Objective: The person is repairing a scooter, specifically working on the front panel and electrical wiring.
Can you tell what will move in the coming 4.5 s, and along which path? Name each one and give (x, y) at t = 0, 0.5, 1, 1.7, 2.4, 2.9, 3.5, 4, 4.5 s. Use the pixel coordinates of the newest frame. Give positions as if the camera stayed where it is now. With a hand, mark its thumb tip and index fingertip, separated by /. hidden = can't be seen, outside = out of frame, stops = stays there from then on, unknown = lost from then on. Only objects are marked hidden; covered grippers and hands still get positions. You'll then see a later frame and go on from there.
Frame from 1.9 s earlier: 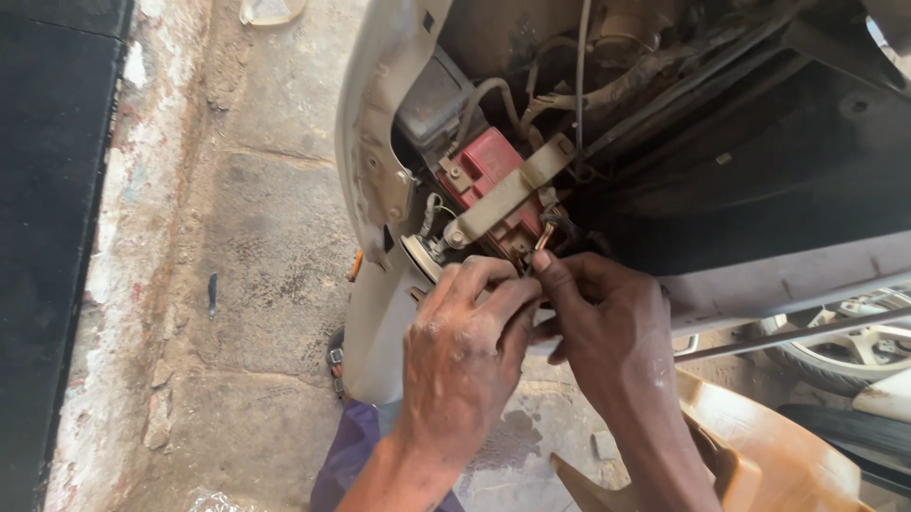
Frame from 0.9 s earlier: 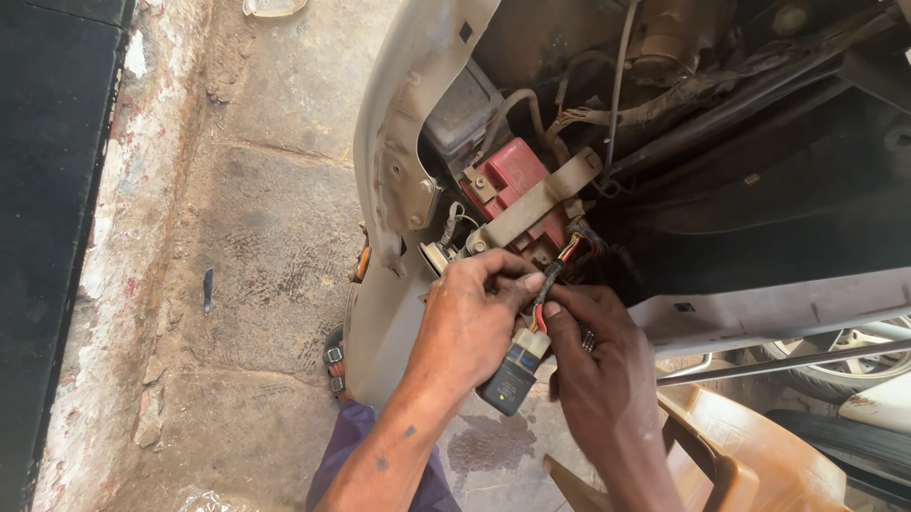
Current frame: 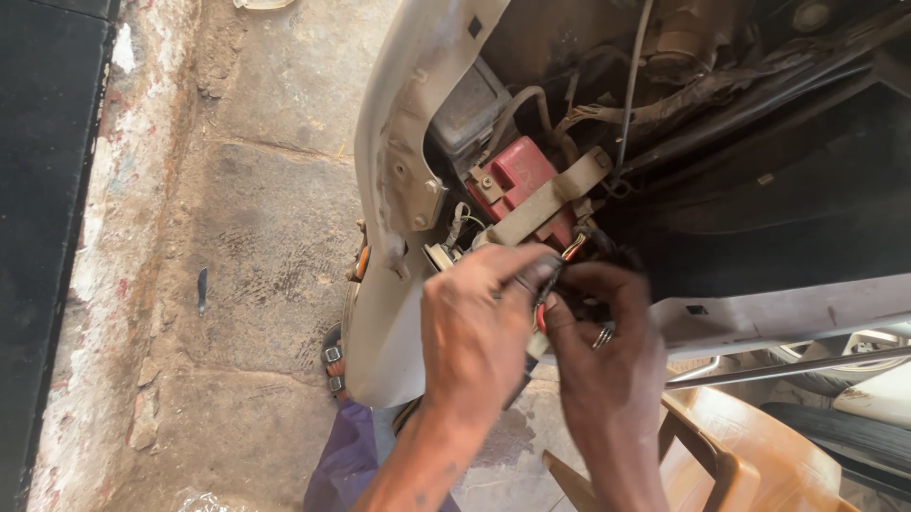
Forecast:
black relay module: (521, 378) (531, 370) (557, 396) (525, 364) (565, 378) (578, 384) (537, 365) (553, 386) hidden
white connector with colored wires: (538, 343) (541, 342) (570, 350) (545, 336) (583, 335) (594, 338) (550, 332) (570, 343) (574, 259)
black electrical tape strip: (549, 282) (561, 282) (567, 283) (540, 289) (567, 278) (590, 286) (624, 301) (557, 289) (623, 296)
left hand: (541, 272)/(551, 255) (567, 339)/(553, 303) (550, 307)/(544, 273) (573, 371)/(565, 327) (555, 297)/(547, 273) (581, 285)/(568, 284) (597, 344)/(555, 294) (560, 305)/(553, 267) (566, 298)/(554, 294)
right hand: (563, 298)/(585, 270) (577, 281)/(552, 292) (575, 296)/(571, 292) (581, 300)/(563, 298) (594, 282)/(610, 278) (604, 306)/(587, 278) (585, 338)/(586, 306) (590, 291)/(595, 286) (559, 322)/(572, 290)

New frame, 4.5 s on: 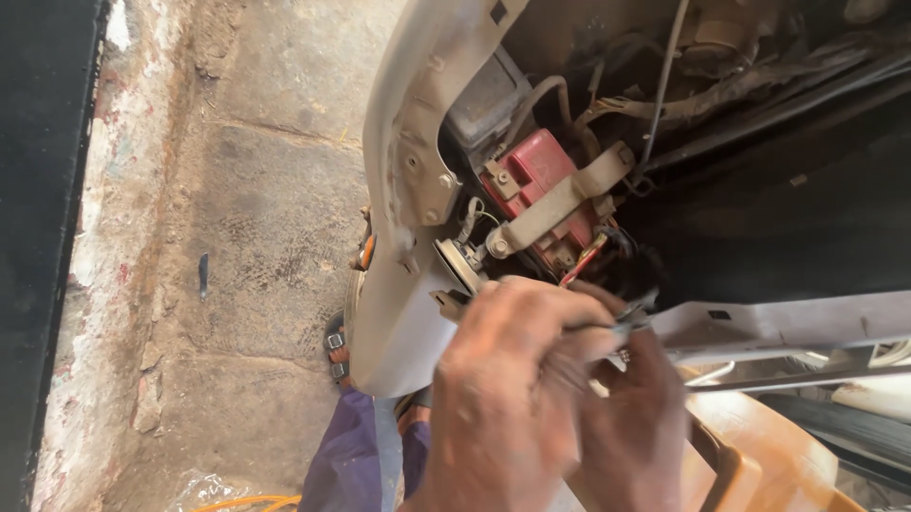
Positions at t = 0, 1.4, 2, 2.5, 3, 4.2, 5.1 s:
black relay module: hidden (539, 401) (543, 395) (534, 403) (532, 407) (526, 379) (580, 382)
white connector with colored wires: (581, 270) (559, 358) (547, 357) (546, 362) (553, 305) (542, 342) (585, 340)
left hand: (576, 313)/(563, 308) (590, 294)/(573, 303) (571, 281)/(573, 306) (561, 302)/(544, 292) (582, 307)/(549, 299) (577, 349)/(561, 338) (585, 427)/(565, 346)
right hand: (565, 335)/(578, 301) (578, 376)/(564, 345) (587, 363)/(547, 339) (560, 376)/(552, 345) (503, 402)/(558, 353) (573, 327)/(556, 326) (624, 355)/(573, 336)

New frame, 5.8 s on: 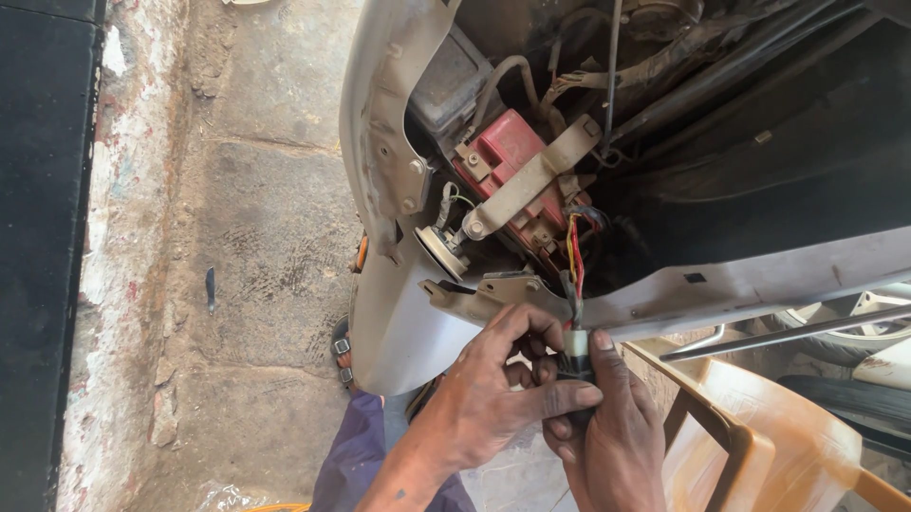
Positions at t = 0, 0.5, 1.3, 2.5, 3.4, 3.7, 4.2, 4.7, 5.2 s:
black relay module: (575, 384) (532, 496) hidden (641, 401) (632, 390) (597, 385) (559, 381) (585, 348) (531, 355)
white connector with colored wires: (576, 343) (590, 313) hidden (626, 338) (617, 342) (600, 338) (573, 335) (594, 304) (532, 334)
left hand: (596, 403)/(560, 355) (498, 418)/(521, 418) (472, 352)/(494, 354) (634, 312)/(597, 308) (617, 322)/(615, 324) (599, 316)/(610, 328) (512, 316)/(541, 274) (535, 307)/(547, 255) outside
right hand: (611, 337)/(560, 349) (517, 508)/(540, 475) (660, 197)/(675, 125) (637, 417)/(689, 386) (623, 405)/(674, 387) (585, 409)/(630, 372) (583, 355)/(563, 305) (641, 294)/(580, 285) (561, 320)/(559, 331)

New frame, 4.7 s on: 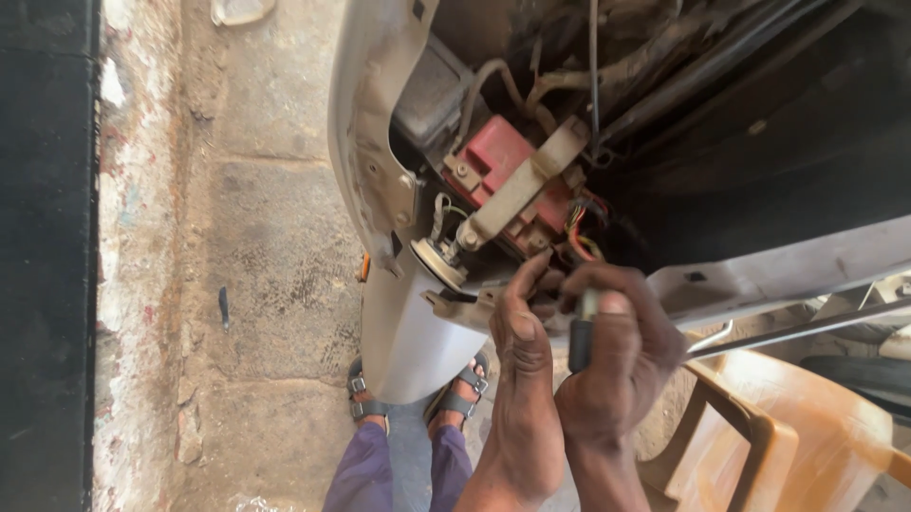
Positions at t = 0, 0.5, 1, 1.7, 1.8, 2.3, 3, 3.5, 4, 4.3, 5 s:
black relay module: (581, 346) (533, 350) hidden hidden hidden hidden (539, 407) stops
white connector with colored wires: (588, 303) (527, 330) hidden hidden hidden hidden (537, 374) stops
left hand: (505, 320)/(534, 258) outside outside outside outside outside outside outside outside outside unknown
right hand: (617, 304)/(564, 289) (549, 323)/(551, 331) unknown

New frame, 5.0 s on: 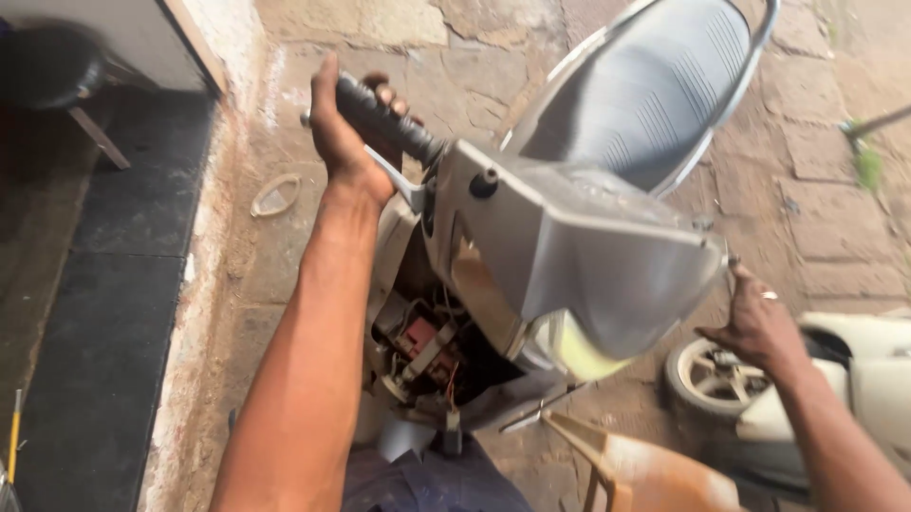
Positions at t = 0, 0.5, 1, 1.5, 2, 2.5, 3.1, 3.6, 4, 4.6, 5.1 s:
left hand: (326, 67)/(382, 81) (320, 145)/(415, 142) (319, 158)/(437, 158) (332, 148)/(426, 153) (322, 211)/(403, 181) (369, 239)/(417, 217) (388, 202)/(425, 191) (432, 171)/(461, 172) (300, 207)/(377, 152) (357, 122)/(475, 133) (373, 113)/(472, 108)
right hand: (702, 326)/(734, 257) (693, 254)/(693, 226) (694, 256)/(694, 221) (692, 255)/(692, 217) (688, 244)/(692, 214) (698, 242)/(711, 214) (725, 241)/(729, 211) (717, 248)/(723, 218) (694, 246)/(700, 218) (713, 235)/(724, 204) (709, 249)/(722, 220)

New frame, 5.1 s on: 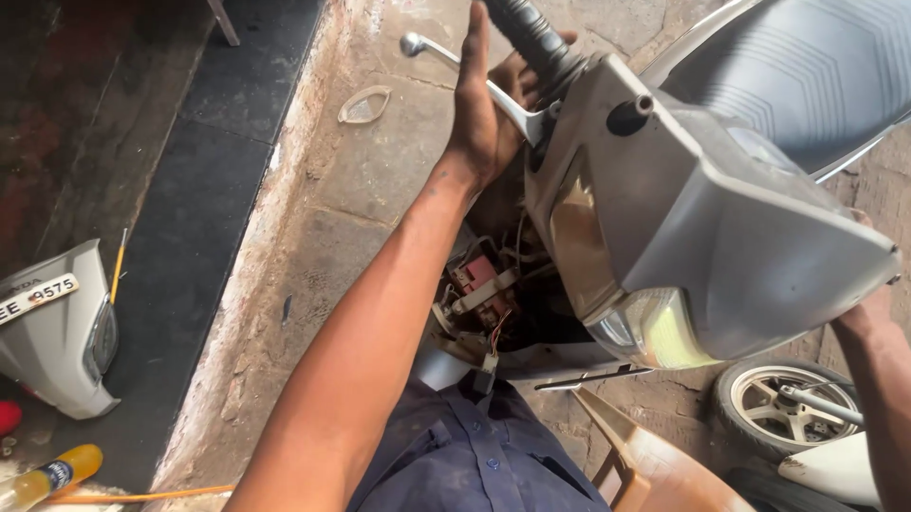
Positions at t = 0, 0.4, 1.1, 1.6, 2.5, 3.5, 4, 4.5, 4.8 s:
black relay module: (483, 381) (483, 381) (483, 381) (490, 366) (500, 470) hidden hidden hidden hidden
white connector with colored wires: (490, 363) (490, 363) (490, 363) (493, 347) (481, 440) (491, 432) (481, 420) (472, 408) (484, 432)
left hand: (467, 25)/(574, 41) (442, 28)/(559, 44) (474, 169)/(518, 175) (493, 336)/(500, 356) (492, 433)/(472, 409) (485, 437)/(477, 402) unknown
right hand: (795, 254)/(820, 225) (796, 242)/(807, 232) (585, 372)/(604, 368) (519, 347)/(497, 351) (513, 439)/(512, 425) (464, 410)/(490, 414) (460, 348)/(465, 337) (485, 382)/(494, 398) (490, 396)/(496, 410)

